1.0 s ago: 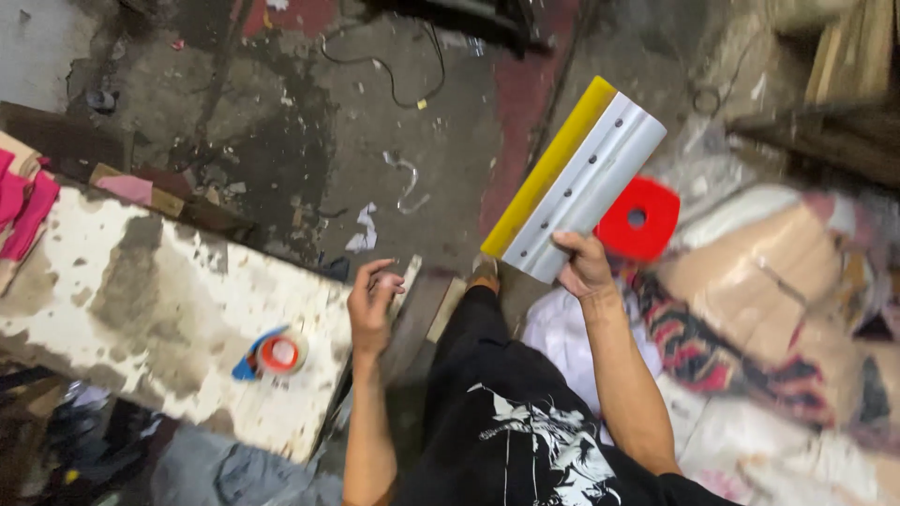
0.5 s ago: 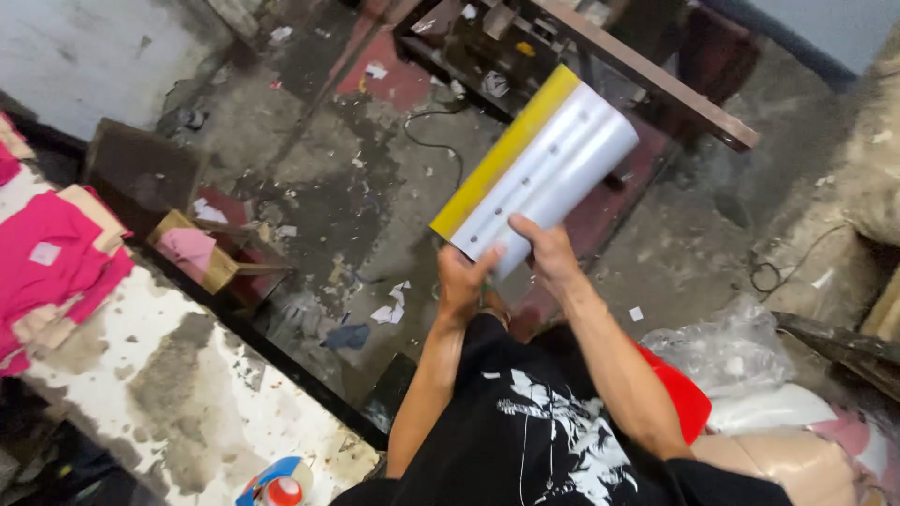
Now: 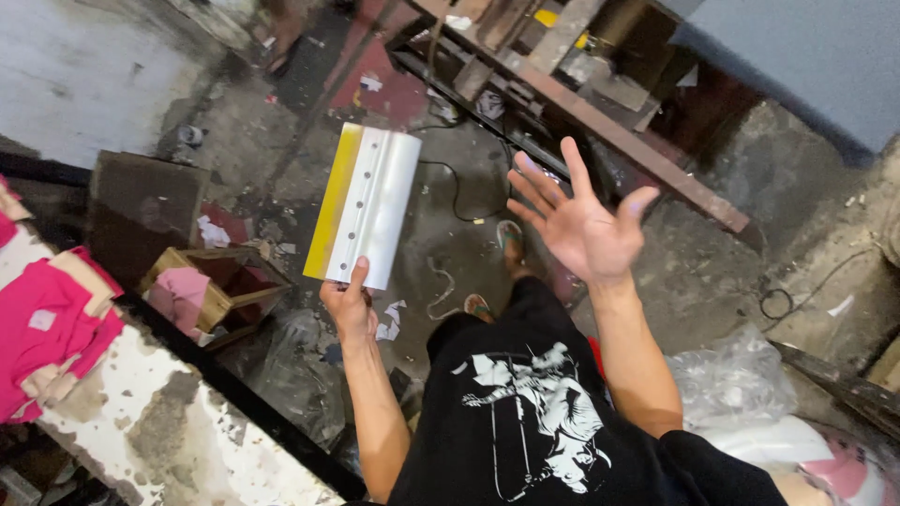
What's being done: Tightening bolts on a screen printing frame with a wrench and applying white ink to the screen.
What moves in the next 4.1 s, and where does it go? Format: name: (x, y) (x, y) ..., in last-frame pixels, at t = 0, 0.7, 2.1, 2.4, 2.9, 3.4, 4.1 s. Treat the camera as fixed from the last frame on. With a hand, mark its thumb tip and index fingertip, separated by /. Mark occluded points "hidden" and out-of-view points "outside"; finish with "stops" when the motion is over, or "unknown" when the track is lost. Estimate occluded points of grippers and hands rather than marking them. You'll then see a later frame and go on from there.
aluminium squeegee with yellow blade: (363, 205) (529, 105) hidden hidden hidden hidden hidden
left hand: (364, 254)/(353, 252) (511, 157)/(495, 146) outside outside outside outside outside
right hand: (663, 198)/(565, 137) (666, 130)/(626, 138) (414, 486)/(414, 467) outside outside outside outside

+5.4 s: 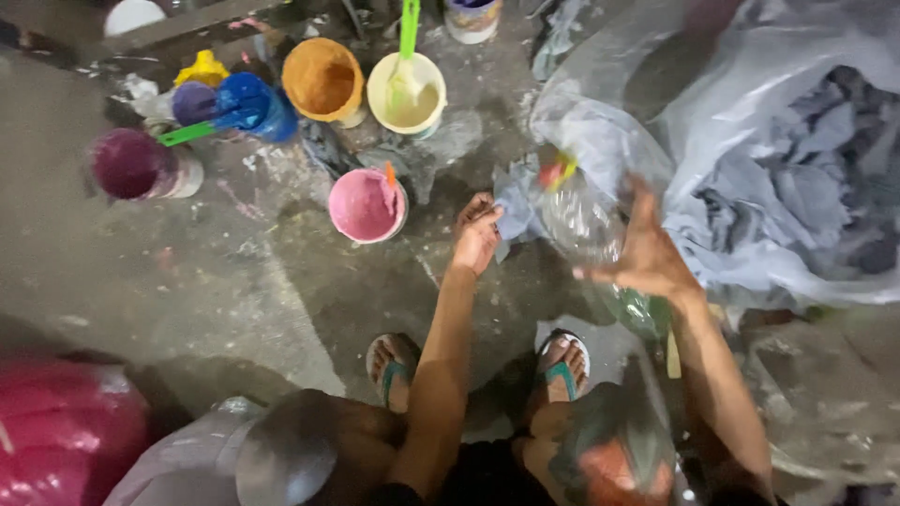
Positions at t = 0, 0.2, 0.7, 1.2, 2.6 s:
grey cloth rag: (519, 200) (546, 196) (539, 204) (547, 197) (561, 212)
clear plastic bottle with red cap: (581, 219) (585, 276) (566, 276) (570, 280) (536, 85)
left hand: (503, 210)/(492, 200) (519, 228)/(514, 198) (522, 251)/(524, 207) (511, 230)/(502, 194) (592, 228)/(607, 185)
right hand: (577, 276)/(630, 168) (592, 328)/(626, 239) (559, 338)/(610, 255) (567, 334)/(618, 257) (678, 272)/(681, 192)

